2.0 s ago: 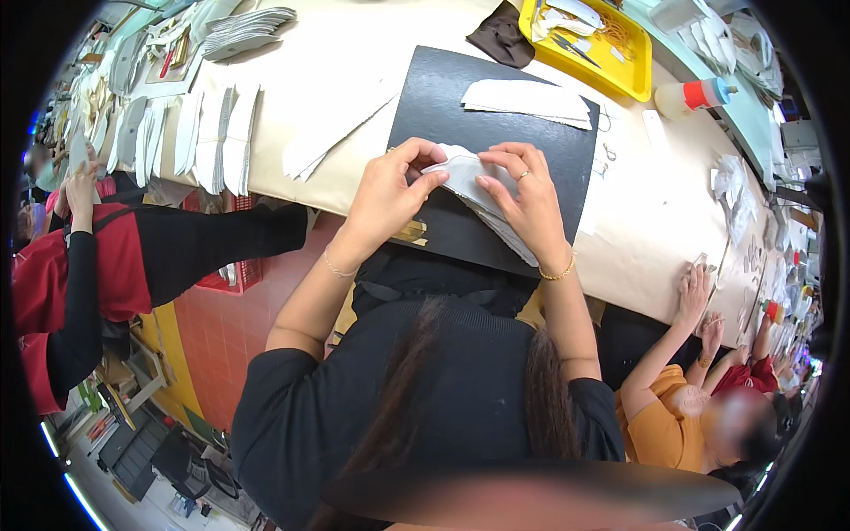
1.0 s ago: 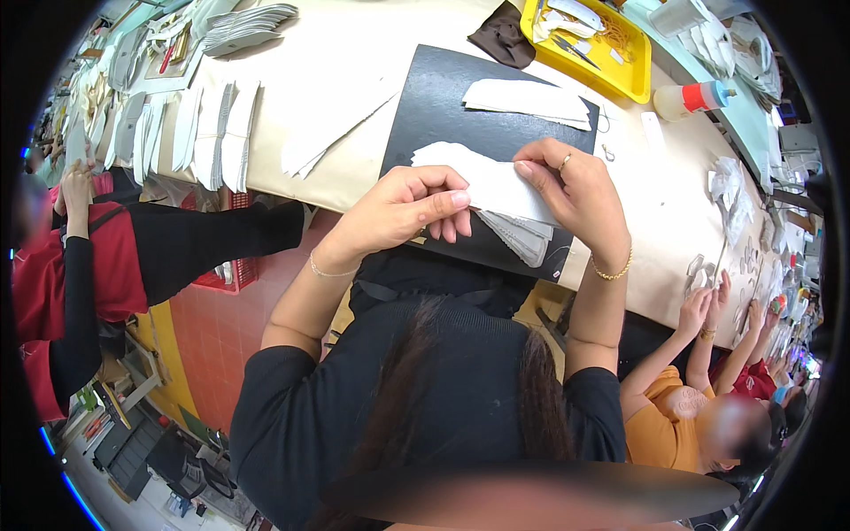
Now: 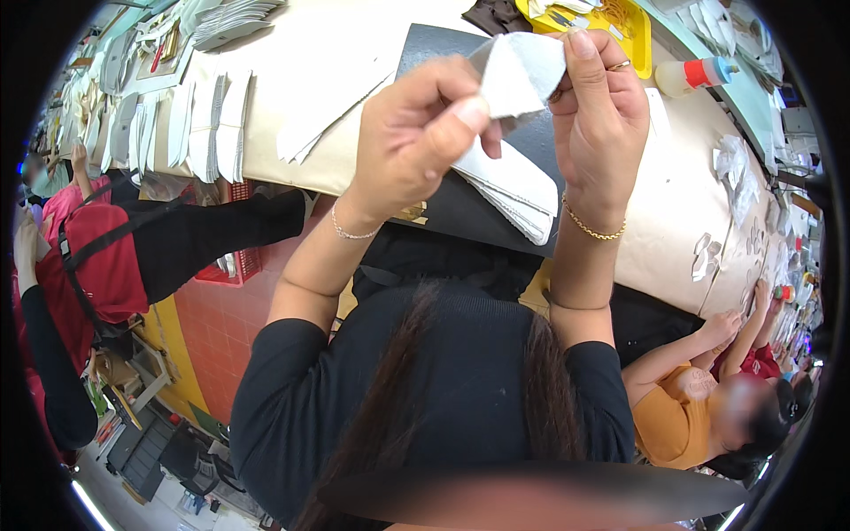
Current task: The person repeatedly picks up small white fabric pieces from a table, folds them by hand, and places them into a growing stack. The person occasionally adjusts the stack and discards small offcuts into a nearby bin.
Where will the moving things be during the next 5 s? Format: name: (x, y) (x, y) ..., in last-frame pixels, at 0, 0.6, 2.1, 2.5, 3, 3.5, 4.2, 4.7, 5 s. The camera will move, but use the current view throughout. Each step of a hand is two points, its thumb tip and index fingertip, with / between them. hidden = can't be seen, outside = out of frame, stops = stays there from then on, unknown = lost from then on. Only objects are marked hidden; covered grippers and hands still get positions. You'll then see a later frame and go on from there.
white fabric piece: (505, 82) (499, 67) (335, 108) stops
thin white backing piece: (542, 60) (514, 56) (541, 76) (533, 74) stops
white fabric piece: (510, 177) (510, 177) (510, 177) (510, 177) (445, 159) (467, 141) (480, 87) (463, 76) (473, 48)
thin white backing piece: (510, 174) (510, 174) (510, 174) (510, 174) (447, 154) (472, 136) (500, 106) (484, 72) (490, 54)
left hand: (473, 105)/(483, 112) (511, 64)/(506, 65) (299, 140)/(288, 131) (437, 160)/(427, 119) (446, 148)/(436, 119) (443, 133)/(455, 153) (483, 131)/(484, 135) (471, 107)/(487, 93) (477, 107)/(482, 99)
right hand: (588, 40)/(554, 41) (545, 54)/(532, 35) (470, 82)/(466, 47) (485, 121)/(478, 91) (474, 174)/(467, 120) (516, 153)/(485, 101) (517, 103)/(512, 101) (469, 114)/(485, 112) (485, 117)/(487, 86)

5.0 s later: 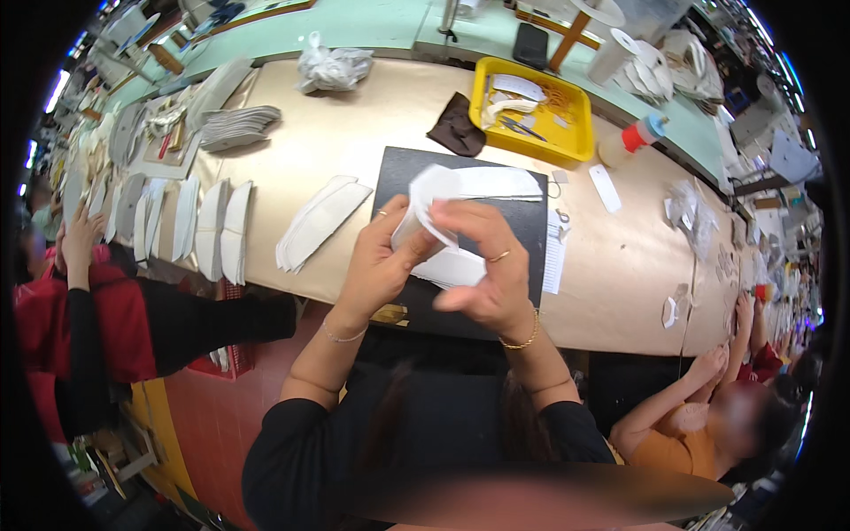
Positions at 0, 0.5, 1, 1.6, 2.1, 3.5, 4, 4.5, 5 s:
white fabric piece: (422, 202) (500, 261) (276, 215) (319, 218) stops
thin white backing piece: (438, 196) (571, 204) (627, 202) (496, 180) (485, 180) stops
white fabric piece: (452, 265) (452, 265) (452, 265) (452, 265) (440, 270) (494, 256) (478, 242) (513, 281) (275, 222)
thin white backing piece: (452, 265) (452, 265) (452, 265) (452, 265) (443, 267) (517, 239) (497, 233) (568, 238) (613, 187)
left hand: (437, 230)/(441, 220) (483, 289)/(473, 290) (253, 286)/(281, 240) (309, 239)/(299, 226) (399, 263)/(384, 268) (451, 265)/(449, 267) (476, 237)/(483, 254) (496, 305)/(489, 301) (239, 260)/(262, 221)
right hand: (441, 241)/(441, 216) (616, 167)/(604, 155) (663, 186)/(659, 171) (438, 208)/(441, 169) (447, 253)/(438, 222) (530, 215)/(516, 218) (498, 242)/(496, 245) (608, 222)/(579, 212) (625, 169)/(626, 147)

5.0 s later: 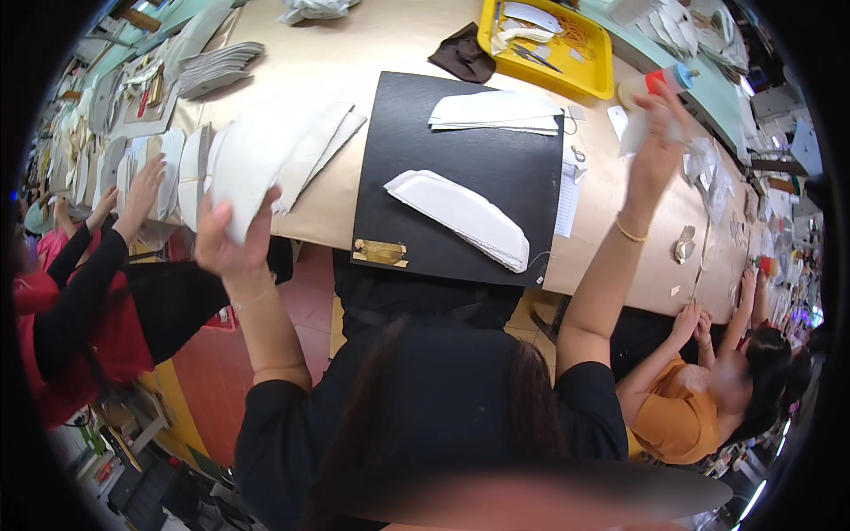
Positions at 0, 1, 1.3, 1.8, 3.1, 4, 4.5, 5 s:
white fabric piece: (252, 159) (313, 159) stops
thin white backing piece: (640, 130) (492, 105) stops
white fabric piece: (462, 212) (447, 207) (442, 205) (456, 200) (437, 173) (444, 187) (441, 199) (508, 202)
thin white backing piece: (462, 210) (449, 205) (444, 202) (459, 197) (442, 172) (453, 190) (472, 197) (569, 153)
left hand: (218, 207)/(243, 161) (416, 208)/(407, 184) (427, 209)/(424, 195) (410, 187)/(427, 208) (464, 205)/(457, 205) (462, 202)/(445, 201) (465, 210)/(448, 208) (494, 228)/(479, 224)
right hand: (655, 113)/(656, 91) (458, 230)/(456, 171) (439, 226)/(440, 172) (480, 217)/(451, 162) (478, 209)/(471, 191) (471, 199)/(472, 191) (479, 196)/(478, 177) (599, 130)/(569, 123)

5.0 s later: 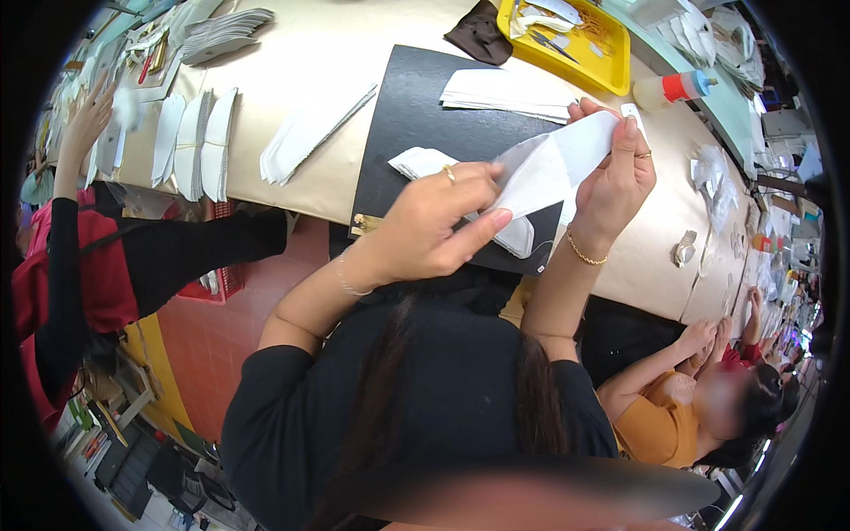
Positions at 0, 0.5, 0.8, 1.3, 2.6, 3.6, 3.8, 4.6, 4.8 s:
white fabric piece: (529, 183) (227, 178) (316, 80) (315, 129) stops
thin white backing piece: (584, 143) (686, 173) (619, 109) (498, 95) (502, 83) stops
white fabric piece: hidden (467, 195) (467, 195) (467, 195) (453, 185) (451, 164) (444, 162) (446, 149) (450, 146)
thin white backing piece: hidden (467, 193) (467, 193) (467, 193) (456, 182) (456, 163) (449, 163) (472, 167) (477, 168)
left hand: (502, 212)/(486, 207) (183, 209)/(205, 150) (258, 140)/(270, 125) (290, 169)/(273, 192) (389, 136)/(425, 170) (451, 181)/(451, 198) (460, 191)/(453, 198) (468, 180)/(464, 182) (477, 189)/(466, 189)
right hand: (616, 123)/(586, 113) (741, 186)/(734, 173) (654, 61)/(643, 44) (424, 107)/(429, 74) (441, 197)/(446, 147) (457, 207)/(469, 173) (468, 199)/(470, 178) (472, 174)/(479, 159) (468, 178)/(471, 146)

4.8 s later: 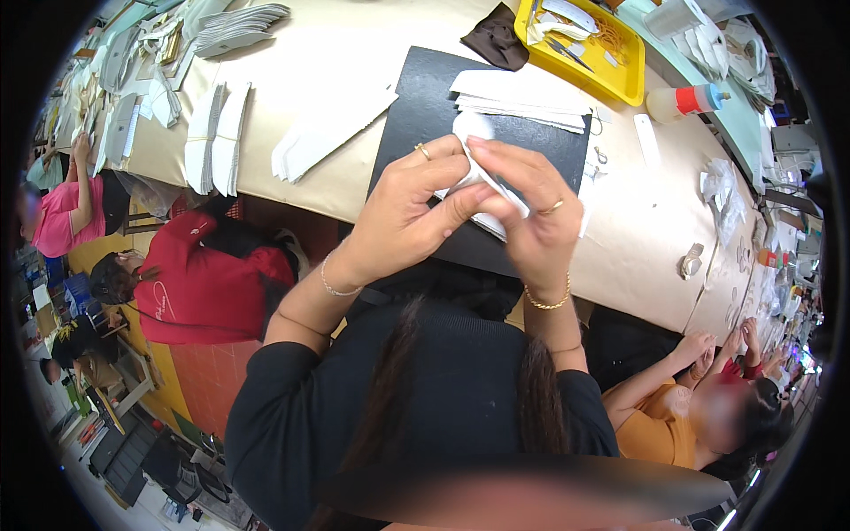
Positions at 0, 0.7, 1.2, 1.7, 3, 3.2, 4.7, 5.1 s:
white fabric piece: (469, 153) (414, 247) (326, 123) (331, 126) stops
thin white backing piece: (494, 175) (690, 169) (675, 163) (514, 99) stops
white fabric piece: hidden (474, 197) (474, 197) (474, 197) (461, 189) (457, 188) (478, 181) (493, 184)
thin white backing piece: hidden (474, 194) (474, 194) (474, 194) (464, 186) (459, 185) (502, 191) (517, 184)
left hand: (493, 197)/(482, 195) (283, 293)/(328, 276) (276, 125)/(268, 103) (303, 144)/(288, 134) (441, 200)/(431, 172) (435, 191)/(425, 177) (481, 204)/(477, 216) (498, 222)/(483, 223)
right hand: (486, 185)/(489, 153) (740, 191)/(728, 173) (707, 121)/(691, 98) (443, 101)/(456, 61) (456, 210)/(469, 162) (464, 213)/(466, 162) (525, 189)/(506, 179) (540, 170)/(525, 176)

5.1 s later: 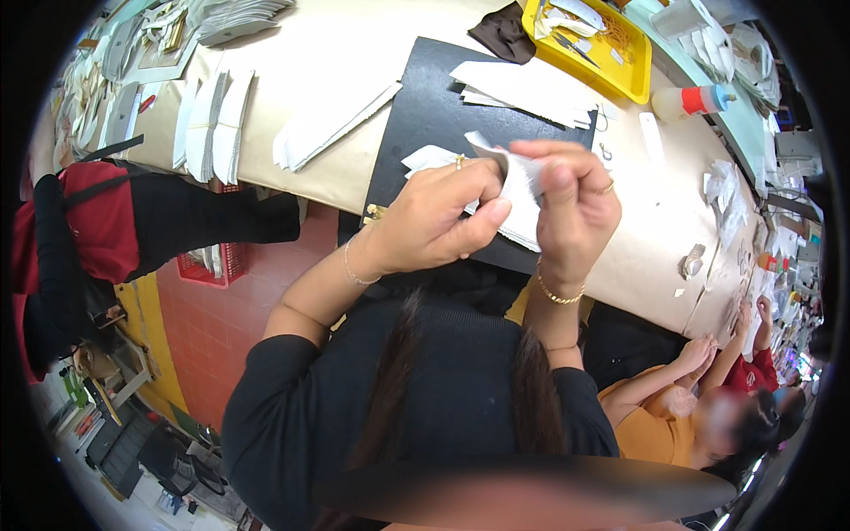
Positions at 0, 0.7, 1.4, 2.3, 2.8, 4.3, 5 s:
white fabric piece: (502, 173) (534, 156) (500, 197) (339, 107) (336, 114) stops
thin white backing piece: (526, 173) (627, 137) (572, 102) (677, 127) (538, 95) (523, 90) (523, 90)
white fabric piece with grey patch: hidden (480, 200) (480, 200) (480, 200) (480, 200) (480, 194) (487, 177)
left hand: (505, 212)/(490, 212) (446, 195)/(440, 177) (536, 165)/(505, 173) (345, 91)/(339, 81) (327, 88)/(298, 76) (430, 194)/(440, 170) (432, 170)/(423, 173)
right hand: (549, 159)/(533, 166) (699, 140)/(682, 145) (623, 59)/(612, 75) (695, 74)/(700, 93) (449, 91)/(464, 68) (472, 223)/(502, 169) (516, 196)/(525, 169)

